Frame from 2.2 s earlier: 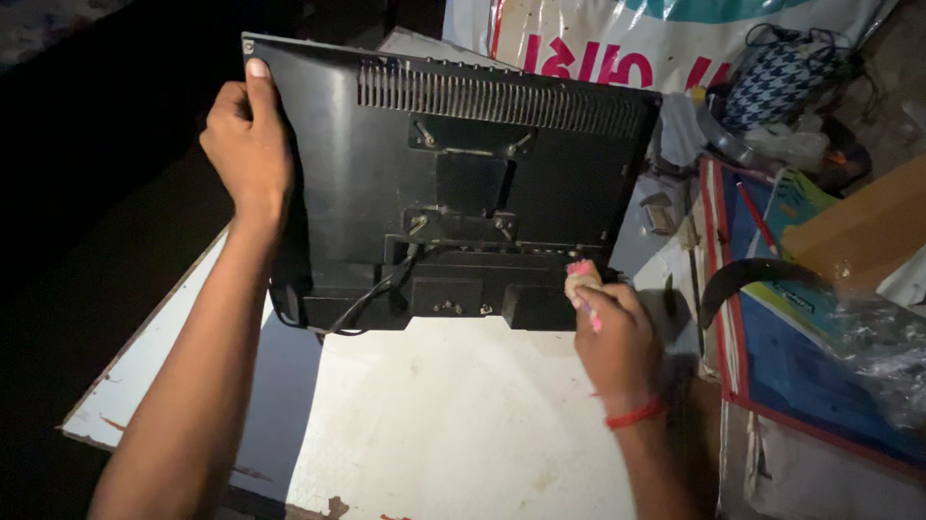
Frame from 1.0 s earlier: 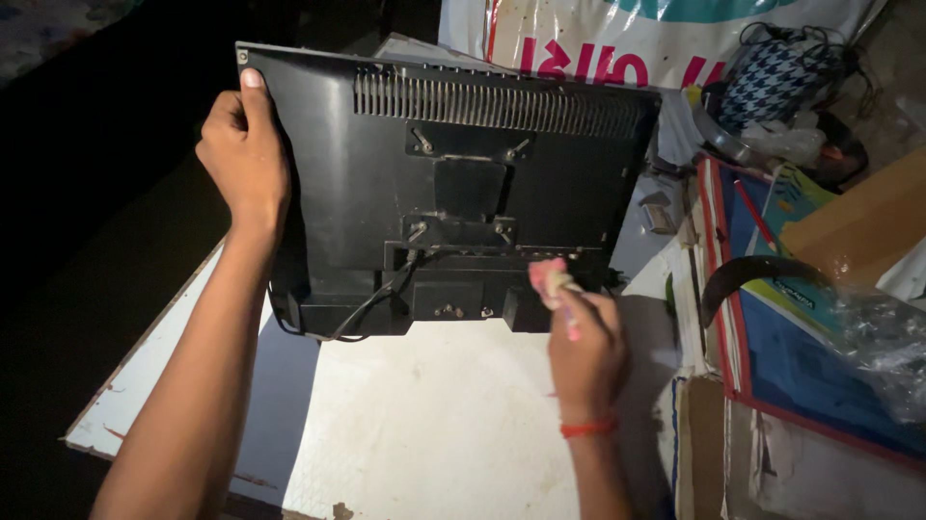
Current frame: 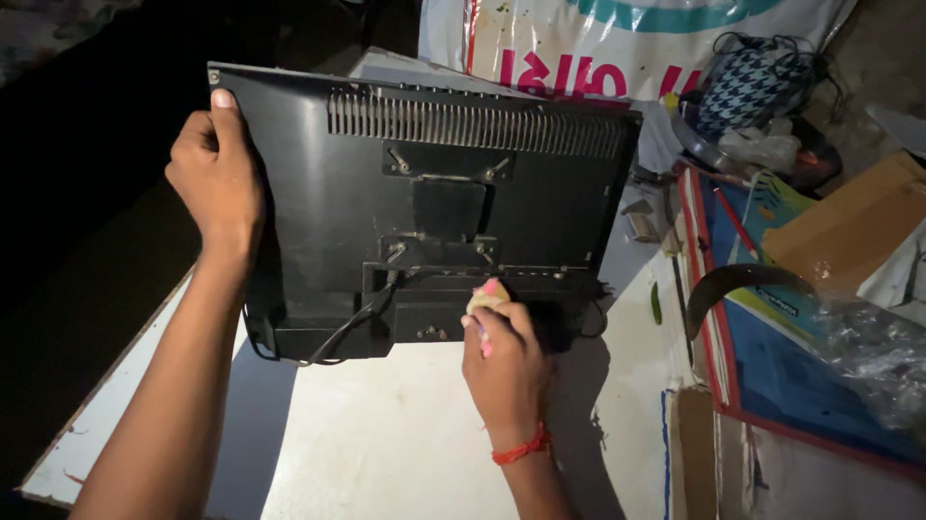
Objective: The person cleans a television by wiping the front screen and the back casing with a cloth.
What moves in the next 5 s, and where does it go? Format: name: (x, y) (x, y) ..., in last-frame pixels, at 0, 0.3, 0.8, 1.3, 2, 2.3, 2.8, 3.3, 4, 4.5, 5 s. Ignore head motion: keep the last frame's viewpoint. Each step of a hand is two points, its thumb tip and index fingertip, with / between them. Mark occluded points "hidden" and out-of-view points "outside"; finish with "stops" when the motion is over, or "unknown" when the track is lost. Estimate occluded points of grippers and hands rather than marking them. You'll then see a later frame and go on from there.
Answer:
pink and yellow cloth: (488, 303) (509, 306) (567, 303) (465, 306) (421, 300) (464, 290) (467, 328) (492, 239) (515, 217) (562, 156) (515, 128)
right hand: (469, 323)/(476, 316) (517, 325)/(515, 317) (567, 323)/(572, 308) (454, 330)/(453, 319) (418, 319)/(415, 304) (465, 310)/(464, 292) (466, 342)/(461, 346) (510, 227)/(515, 210) (498, 244)/(515, 223) (578, 170)/(587, 148) (513, 157)/(517, 132)

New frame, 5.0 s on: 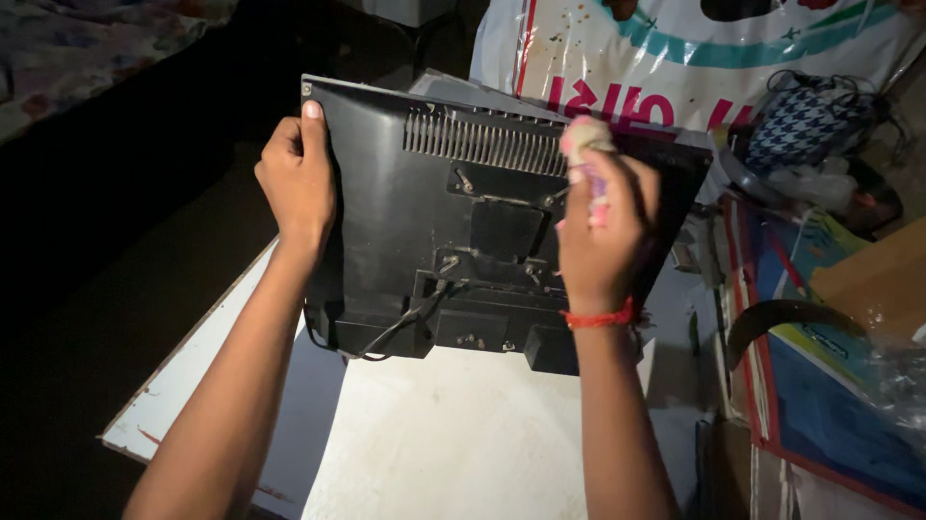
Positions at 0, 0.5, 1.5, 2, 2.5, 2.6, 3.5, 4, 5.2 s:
pink and yellow cloth: (586, 150) (511, 172) (399, 216) (400, 196) (417, 102) (416, 102) (393, 235) (408, 122) (356, 215)
left hand: (312, 105)/(326, 143) (313, 104)/(325, 141) (293, 100)/(316, 146) (305, 102)/(322, 148) stops
right hand: (580, 177)/(588, 154) (510, 207)/(505, 184) (367, 292)/(348, 256) (395, 268)/(378, 254) (426, 143)/(414, 92) (421, 136)/(411, 91) (382, 280)/(366, 268) (414, 149)/(393, 126) (356, 258)/(346, 257)

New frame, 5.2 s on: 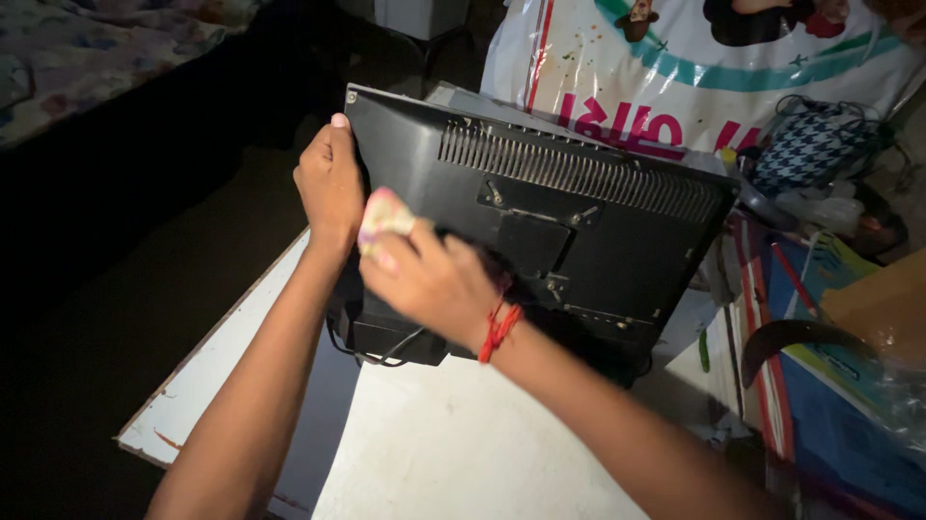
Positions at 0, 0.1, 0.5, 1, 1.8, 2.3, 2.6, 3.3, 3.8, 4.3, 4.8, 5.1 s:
pink and yellow cloth: (386, 221) (395, 187) (420, 117) (422, 121) (390, 268) (422, 139) (434, 110) (395, 250) (420, 152) (416, 165) (384, 264) (379, 268)
right hand: (384, 263)/(375, 262) (395, 233)/(382, 226) (414, 173)/(395, 143) (405, 173)/(390, 157) (377, 317)/(383, 311) (415, 197)/(395, 181) (421, 160)/(402, 137) (379, 291)/(380, 295) (410, 207)/(398, 200) (395, 210)/(385, 200) (363, 304)/(362, 304) (360, 312)/(365, 317)

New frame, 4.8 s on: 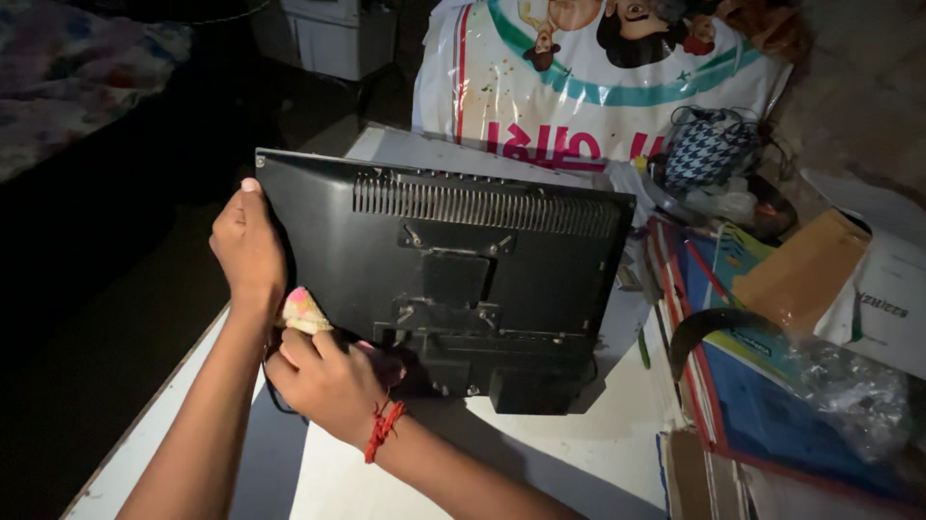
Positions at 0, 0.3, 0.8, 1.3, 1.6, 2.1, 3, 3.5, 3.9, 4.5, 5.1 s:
pink and yellow cloth: (307, 316) (305, 320) (362, 218) (293, 340) (313, 365) (353, 373) (324, 360) (368, 379) (351, 374) (322, 369) (389, 381)
right hand: (288, 359)/(288, 360) (289, 368)/(294, 372) (350, 271)/(333, 258) (270, 393)/(270, 396) (297, 418)/(311, 408) (349, 410)/(353, 407) (276, 390)/(275, 393) (357, 419)/(346, 402) (330, 412)/(323, 397) (276, 405)/(276, 405) (386, 427)/(364, 404)

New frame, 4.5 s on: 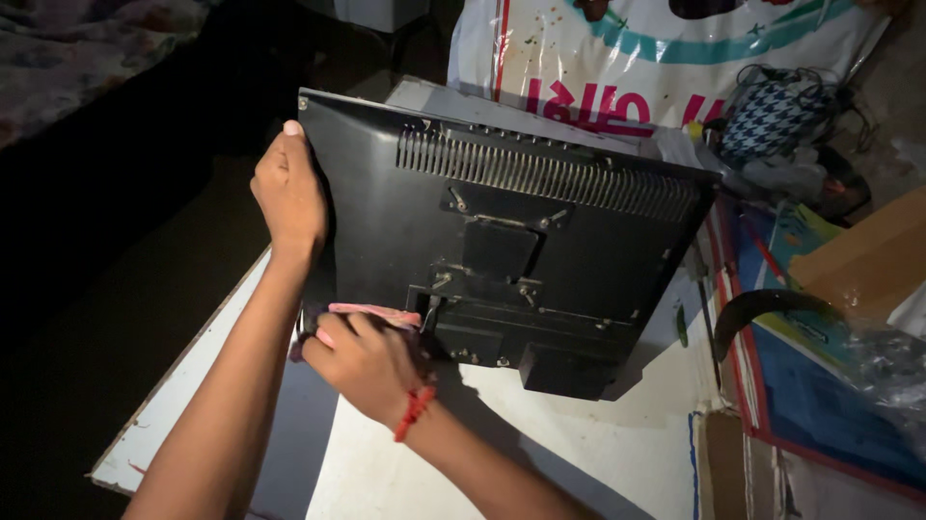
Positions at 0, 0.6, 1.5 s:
pink and yellow cloth: (365, 319) (430, 335) (547, 339)
right hand: (320, 351)/(320, 350) (425, 380)/(406, 355) (534, 369)/(531, 351)

